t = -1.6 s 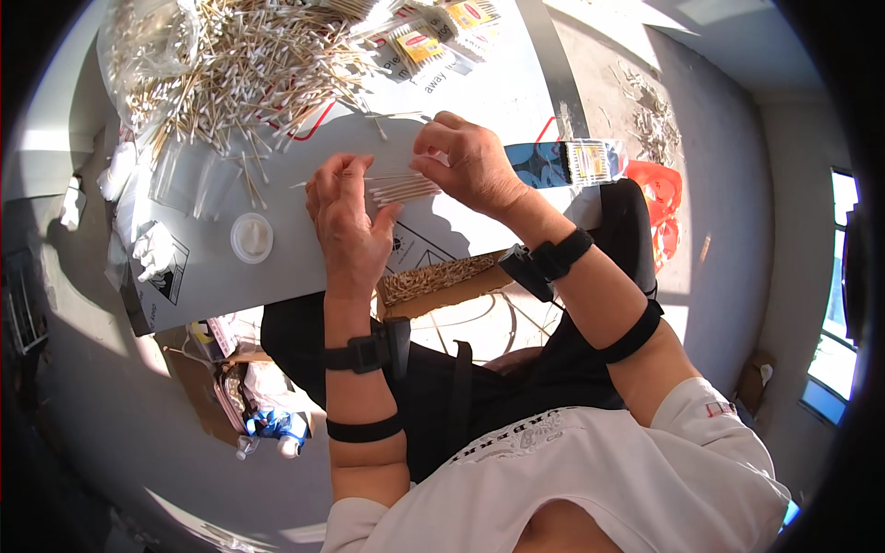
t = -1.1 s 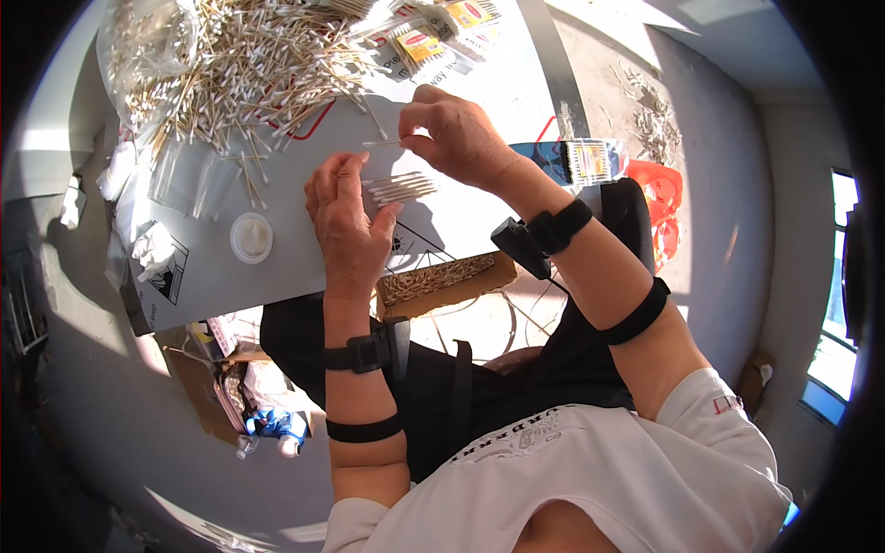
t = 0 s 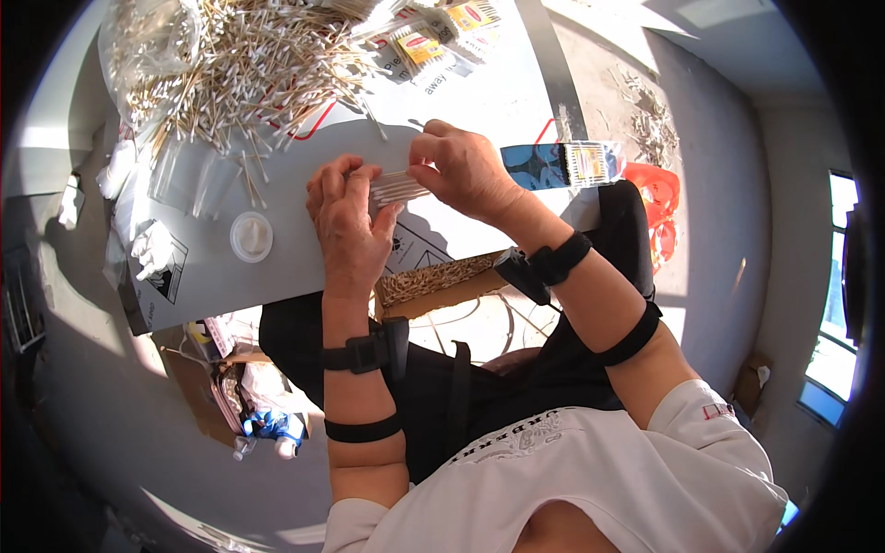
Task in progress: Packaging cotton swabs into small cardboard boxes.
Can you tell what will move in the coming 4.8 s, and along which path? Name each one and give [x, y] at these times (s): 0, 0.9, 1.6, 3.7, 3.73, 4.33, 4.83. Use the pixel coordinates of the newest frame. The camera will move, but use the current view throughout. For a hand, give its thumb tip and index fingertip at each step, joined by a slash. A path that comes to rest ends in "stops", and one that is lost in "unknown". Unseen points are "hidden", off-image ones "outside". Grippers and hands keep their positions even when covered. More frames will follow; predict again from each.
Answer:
single cotton swab: [424, 140] [424, 161] hidden hidden hidden hidden hidden
single cotton swab: [372, 116] [387, 113] [418, 176] hidden hidden hidden hidden
left hand: [391, 208]/[377, 173] [391, 209]/[380, 176] [377, 186]/[345, 143] [418, 220]/[389, 158] stops
right hand: [415, 169]/[424, 161] [416, 120]/[419, 118] [454, 129]/[437, 123] [497, 287]/[499, 280] [490, 281]/[493, 275] [336, 91]/[355, 95] [378, 134]/[396, 123]

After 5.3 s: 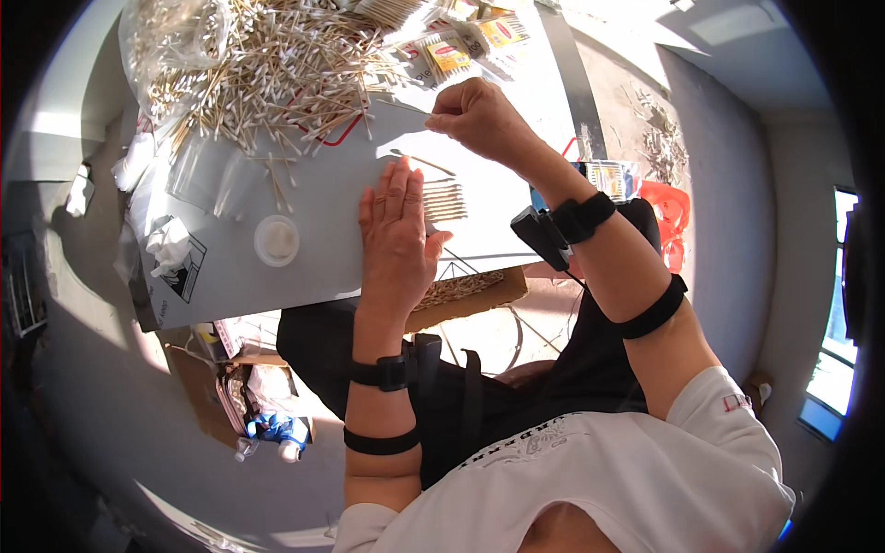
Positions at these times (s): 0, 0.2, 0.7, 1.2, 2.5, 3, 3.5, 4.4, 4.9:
row of cotton swabs: [436, 200] [437, 200] [434, 202] [431, 199] [435, 199] [435, 199] [435, 199] [490, 187] [484, 191]
single cotton swab: [404, 106] [420, 151] [409, 146] hidden hidden hidden hidden hidden hidden
left hand: [438, 234]/[415, 171] [435, 228]/[407, 166] [399, 209]/[381, 168] [383, 207]/[380, 170] [369, 191]/[354, 169] [368, 192]/[356, 170] [352, 171]/[350, 143] [479, 183]/[455, 135] [469, 186]/[432, 137]
right hand: [429, 125]/[442, 127] [448, 150]/[453, 135] [431, 148]/[433, 145] [439, 165]/[442, 165] [424, 136]/[429, 134] [381, 108]/[387, 105] [463, 140]/[449, 129] [535, 146]/[517, 128] [532, 156]/[513, 135]

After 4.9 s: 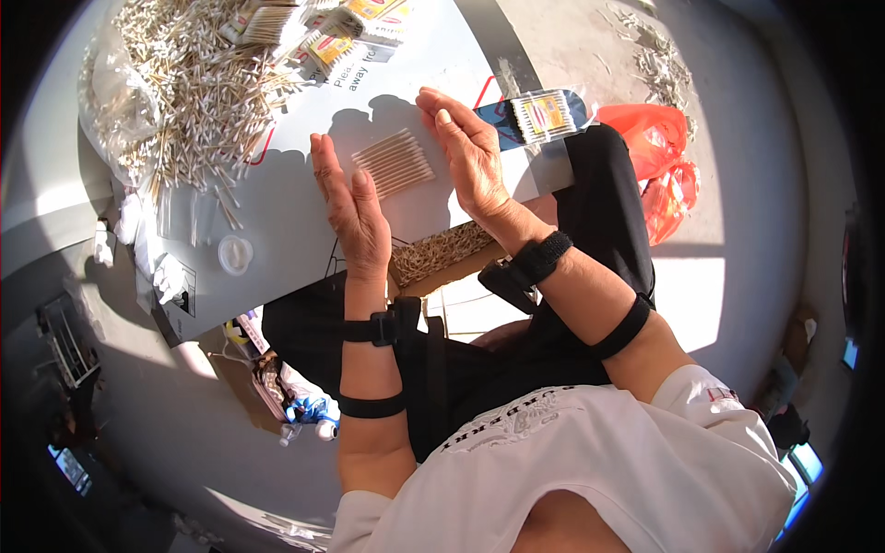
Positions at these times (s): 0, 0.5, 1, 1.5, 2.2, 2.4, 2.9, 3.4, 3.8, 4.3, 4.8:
left hand: [369, 166]/[329, 131] [394, 170]/[344, 126] [433, 205]/[386, 145] unknown
right hand: [437, 112]/[418, 96] [433, 117]/[419, 101] [437, 173]/[430, 165] [433, 174]/[430, 166] [431, 165]/[428, 160] [429, 160]/[425, 153] [436, 180]/[433, 174] [437, 180]/[431, 173] [433, 172]/[428, 165] [428, 157]/[424, 149] [426, 158]/[426, 154]

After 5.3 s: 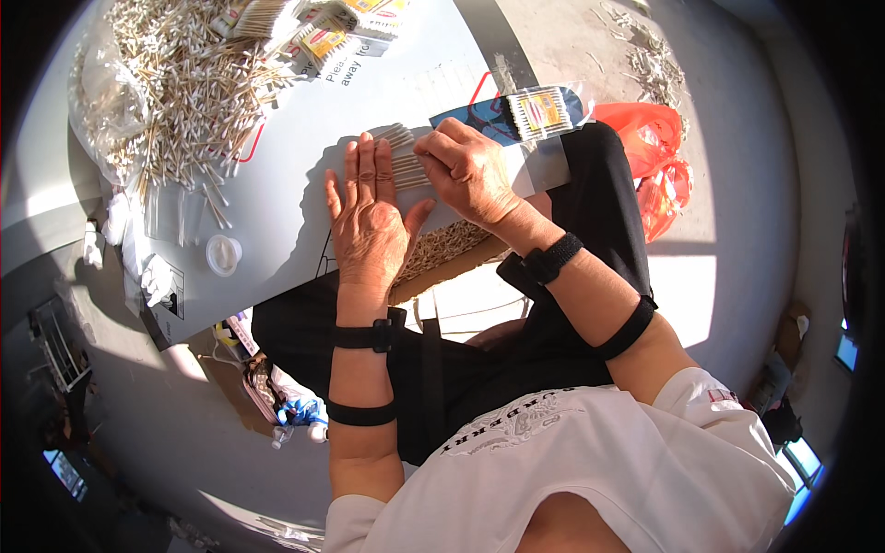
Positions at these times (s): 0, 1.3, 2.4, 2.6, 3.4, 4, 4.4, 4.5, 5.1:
row of cotton swabs: [401, 156] [402, 159] [397, 170] [396, 168] [394, 160] [392, 159] [390, 168] [388, 172] [395, 174]
right hand: [423, 154]/[423, 151] [420, 181]/[401, 129] [402, 185]/[382, 139] [403, 184]/[383, 139] [404, 140]/[397, 106] [403, 160]/[393, 116] [403, 184]/[381, 147] [402, 182]/[382, 148] [412, 181]/[393, 163]

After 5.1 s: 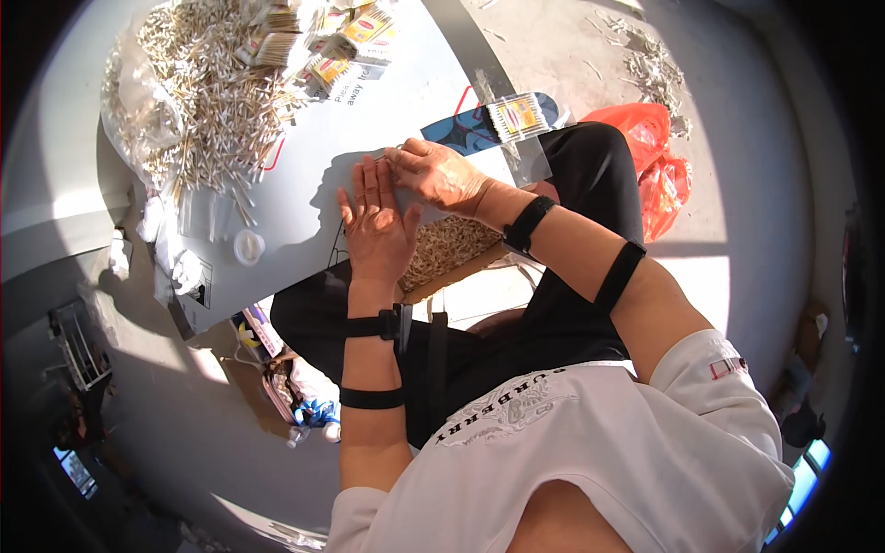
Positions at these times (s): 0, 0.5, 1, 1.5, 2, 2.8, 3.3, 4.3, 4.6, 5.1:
row of cotton swabs: [397, 180] [438, 152] [467, 139] hidden hidden [482, 126] [491, 120] hidden hidden hidden
right hand: [412, 186]/[395, 170] [452, 166]/[436, 148] [505, 120]/[504, 93] [510, 92]/[520, 111] [509, 93]/[519, 113] [518, 90]/[516, 110] [519, 89]/[519, 110] [522, 88]/[518, 109] [521, 86]/[526, 112] [520, 89]/[525, 112]

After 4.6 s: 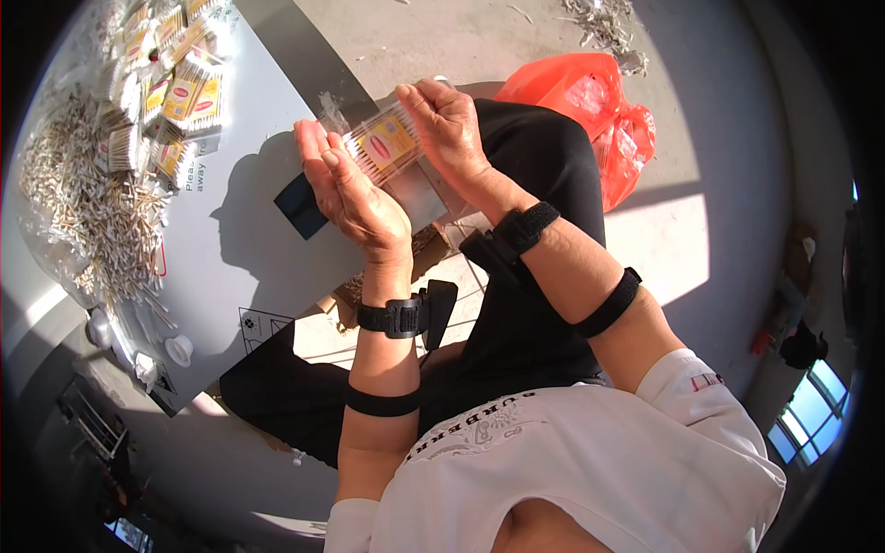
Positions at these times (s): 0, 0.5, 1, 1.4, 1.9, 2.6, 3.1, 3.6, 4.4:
left hand: [323, 151]/[306, 125] [380, 142]/[329, 104] [371, 155]/[296, 130] [315, 154]/[293, 127] unknown
right hand: [395, 87]/[413, 114] [396, 87]/[413, 113] [401, 84]/[406, 110] [400, 82]/[396, 111] [391, 92]/[386, 102] [396, 91]/[389, 103] [398, 103]/[395, 116] [403, 100]/[397, 118] [427, 84]/[418, 112]

